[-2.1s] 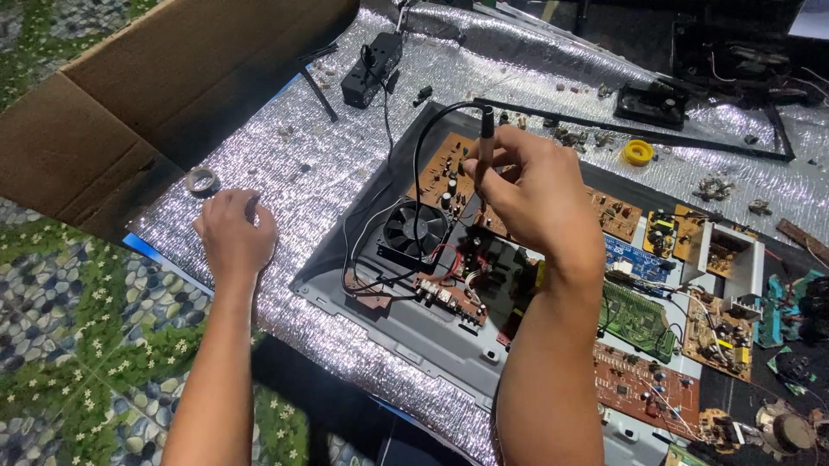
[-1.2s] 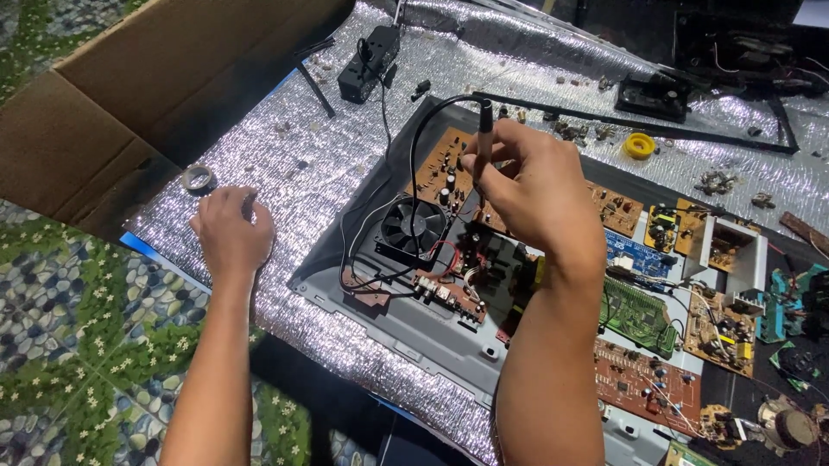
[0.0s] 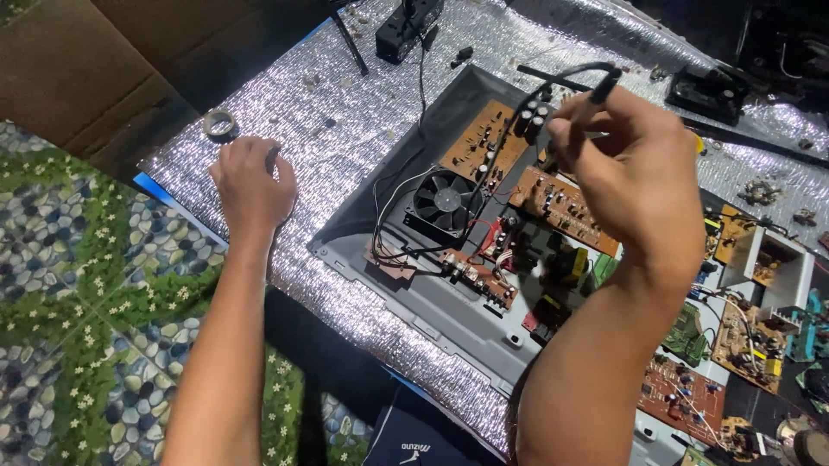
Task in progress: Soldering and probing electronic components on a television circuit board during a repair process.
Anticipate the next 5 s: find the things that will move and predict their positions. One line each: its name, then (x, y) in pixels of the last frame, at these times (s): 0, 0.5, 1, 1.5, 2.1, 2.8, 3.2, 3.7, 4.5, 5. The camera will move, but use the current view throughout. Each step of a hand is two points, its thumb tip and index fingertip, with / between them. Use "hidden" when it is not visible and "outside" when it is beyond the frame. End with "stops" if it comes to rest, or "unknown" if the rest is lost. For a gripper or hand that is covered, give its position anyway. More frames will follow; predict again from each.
corded soldering iron: (578, 124) (599, 132) (594, 134) (590, 133) (591, 132) (590, 135) (590, 135) (587, 137) stops
right hand: (551, 126)/(551, 125) (585, 122)/(583, 117) (575, 124)/(574, 118) (575, 123)/(569, 124) (576, 124)/(569, 123) (576, 124)/(571, 123) (576, 125)/(569, 124) (574, 129)/(568, 124) (570, 132)/(570, 123) (575, 134)/(573, 132)

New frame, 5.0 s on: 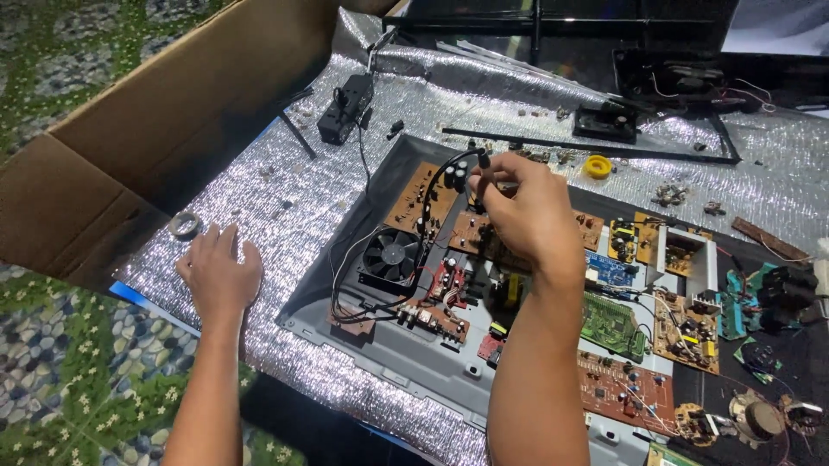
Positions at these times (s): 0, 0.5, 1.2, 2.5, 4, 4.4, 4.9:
corded soldering iron: (482, 184) (482, 183) (483, 183) (475, 176) (481, 158) (473, 152) (463, 136)
right hand: (473, 180)/(474, 178) (476, 179)/(473, 182) (476, 181)/(473, 178) (460, 165)/(451, 150) (476, 158)/(472, 147) (462, 153)/(458, 143) (455, 133)/(453, 126)

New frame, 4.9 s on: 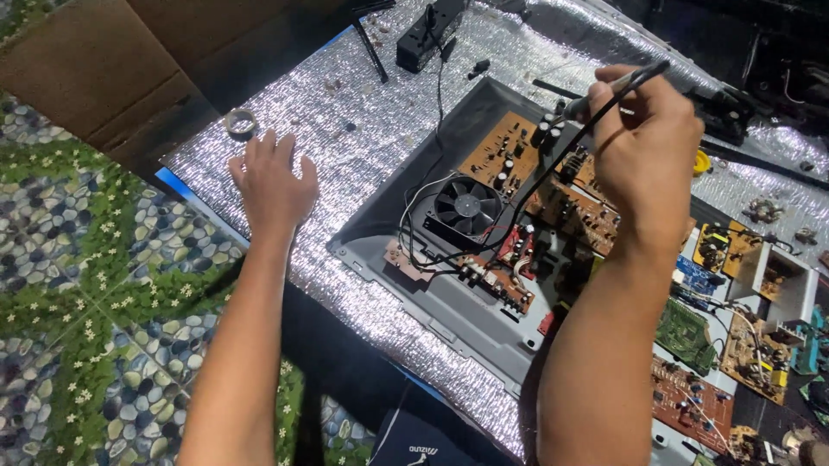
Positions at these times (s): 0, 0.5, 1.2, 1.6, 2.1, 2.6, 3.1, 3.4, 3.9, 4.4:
corded soldering iron: (605, 92) (606, 50) (621, 29) (614, 30) (596, 38) (596, 44) (606, 49) (606, 50) (601, 58) (599, 62)
right hand: (598, 86)/(594, 77) (603, 43)/(599, 54) (609, 36)/(608, 46) (597, 41)/(597, 52) (586, 39)/(590, 51) (582, 44)/(592, 56) (596, 39)/(614, 48) (604, 44)/(633, 49) (599, 52)/(614, 57) (602, 54)/(615, 70)

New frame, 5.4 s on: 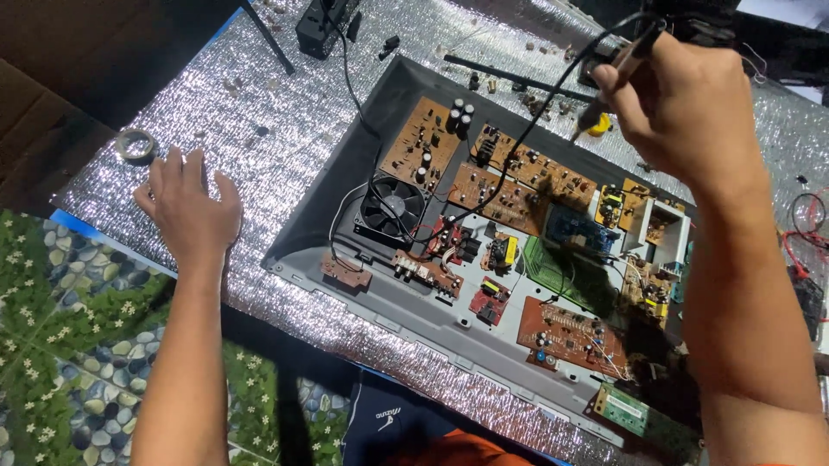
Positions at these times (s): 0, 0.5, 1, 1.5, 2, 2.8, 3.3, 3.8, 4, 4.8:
corded soldering iron: (617, 78) (642, 126) (642, 135) (639, 139) (635, 138) (636, 140) (634, 139) (635, 141) (635, 140) (635, 147)
right hand: (607, 70)/(634, 81) (631, 123)/(659, 133) (632, 132)/(664, 147) (627, 134)/(650, 146) (625, 134)/(649, 144) (628, 136)/(650, 144) (623, 136)/(646, 145) (627, 138)/(646, 144) (623, 138)/(648, 146) (621, 145)/(640, 163)

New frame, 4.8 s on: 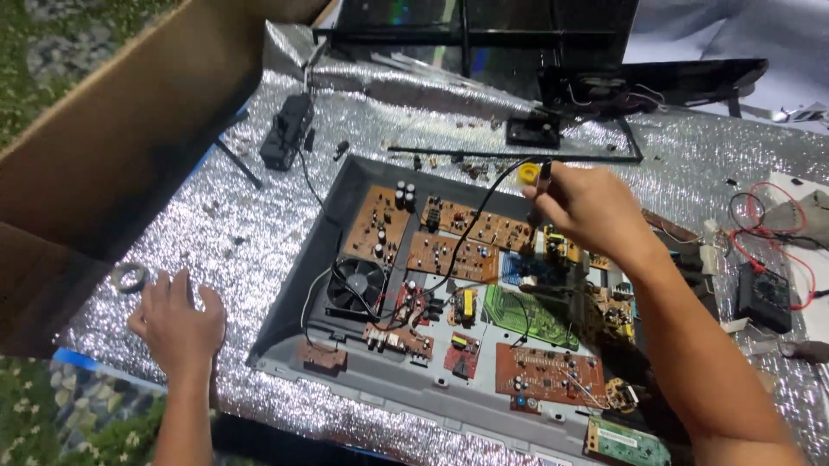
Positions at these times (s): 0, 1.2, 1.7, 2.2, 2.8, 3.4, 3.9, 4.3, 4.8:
corded soldering iron: (540, 194) (551, 196) (551, 195) (551, 196) (551, 195) (548, 196) (531, 205) (526, 209) (520, 210)
right hand: (528, 195)/(550, 205) (538, 200)/(560, 207) (540, 200)/(561, 204) (539, 200)/(562, 205) (538, 199)/(560, 205) (542, 199)/(554, 205) (524, 208)/(532, 213) (515, 213)/(525, 217) (509, 213)/(520, 216)

